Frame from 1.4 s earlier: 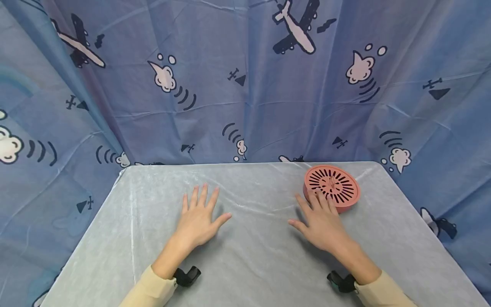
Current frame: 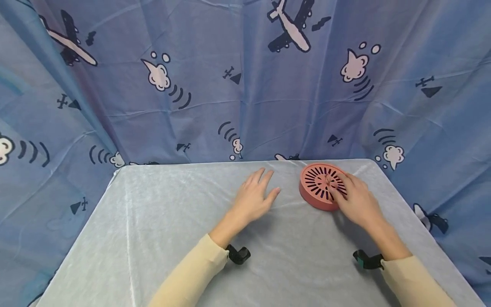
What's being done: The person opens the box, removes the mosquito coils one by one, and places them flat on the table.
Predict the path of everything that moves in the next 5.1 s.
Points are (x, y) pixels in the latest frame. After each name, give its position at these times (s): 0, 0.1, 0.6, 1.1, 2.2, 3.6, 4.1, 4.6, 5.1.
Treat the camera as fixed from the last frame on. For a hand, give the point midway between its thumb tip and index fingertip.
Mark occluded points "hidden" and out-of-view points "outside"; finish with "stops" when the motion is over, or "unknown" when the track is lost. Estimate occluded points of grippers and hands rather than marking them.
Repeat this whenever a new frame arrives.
round pink box base: (324, 190) (324, 190) (325, 190) (325, 191) (315, 189) (254, 181) (250, 189) stops
pink slotted lid: (325, 183) (325, 183) (326, 183) (326, 184) (315, 180) (254, 174) (250, 182) stops
left hand: (284, 178) (287, 177) (302, 176) (315, 180) (307, 179) (244, 175) (241, 183) stops
right hand: (343, 181) (345, 179) (352, 179) (349, 181) (341, 179) (279, 173) (275, 181) (276, 182) (275, 175)

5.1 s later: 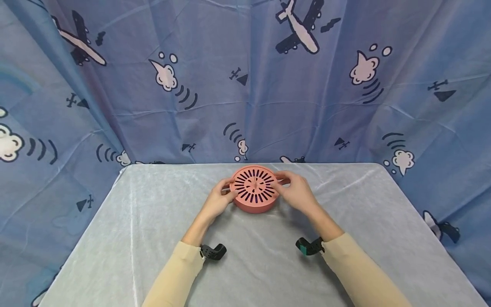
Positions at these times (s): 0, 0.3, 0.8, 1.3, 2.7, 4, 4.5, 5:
pink slotted lid: (255, 186) (255, 186) (254, 186) (254, 186) (297, 173) (297, 180) stops
right hand: (280, 178) (273, 176) (261, 178) (261, 178) (306, 164) (311, 172) (296, 166) (273, 168)

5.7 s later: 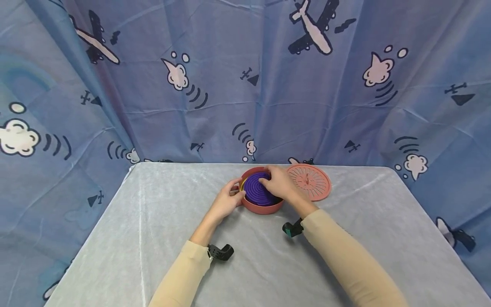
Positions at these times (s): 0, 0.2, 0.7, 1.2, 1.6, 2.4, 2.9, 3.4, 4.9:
purple mosquito coil: (262, 188) (262, 188) (262, 189) (263, 189) (262, 187) (281, 184) (311, 191) (342, 188) (352, 200)
right hand: (270, 174) (268, 175) (267, 179) (272, 176) (273, 177) (293, 173) (323, 179) (356, 177) (379, 194)

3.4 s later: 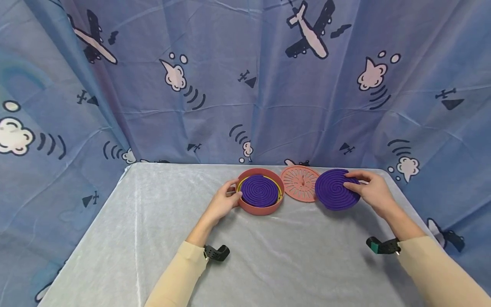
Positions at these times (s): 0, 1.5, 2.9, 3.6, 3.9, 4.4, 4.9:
purple mosquito coil: (338, 189) (347, 200) stops
right hand: (351, 178) (373, 196) (305, 180) (276, 175) (270, 175) (265, 176) (265, 180)

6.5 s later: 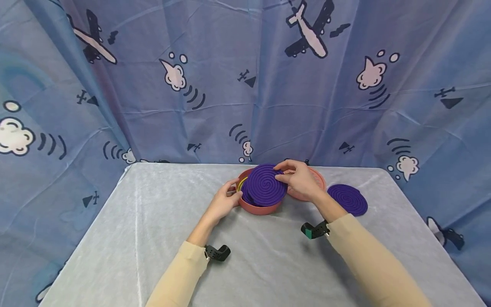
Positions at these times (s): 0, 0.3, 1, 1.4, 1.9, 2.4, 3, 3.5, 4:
purple mosquito coil: (267, 185) (279, 186) (315, 202) (337, 203) (359, 210) (378, 216) (390, 224) stops
right hand: (284, 173) (296, 175) (332, 190) (356, 192) (379, 201) (397, 208) (408, 219) (422, 221) (393, 212)

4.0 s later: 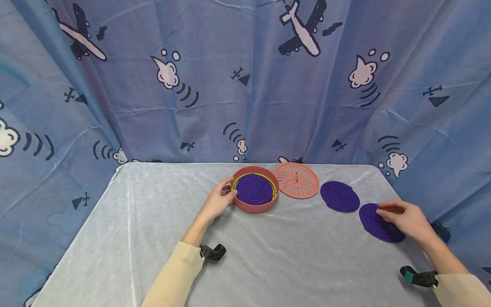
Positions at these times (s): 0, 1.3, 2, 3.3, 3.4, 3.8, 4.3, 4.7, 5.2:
purple mosquito coil: (255, 189) (255, 189) (255, 189) (255, 188) (255, 189) (254, 188) (256, 185) (261, 184) (274, 194)
right hand: (384, 208) (289, 184) (269, 177) (264, 176) (265, 177) (265, 179) (269, 175) (276, 174) (289, 183)

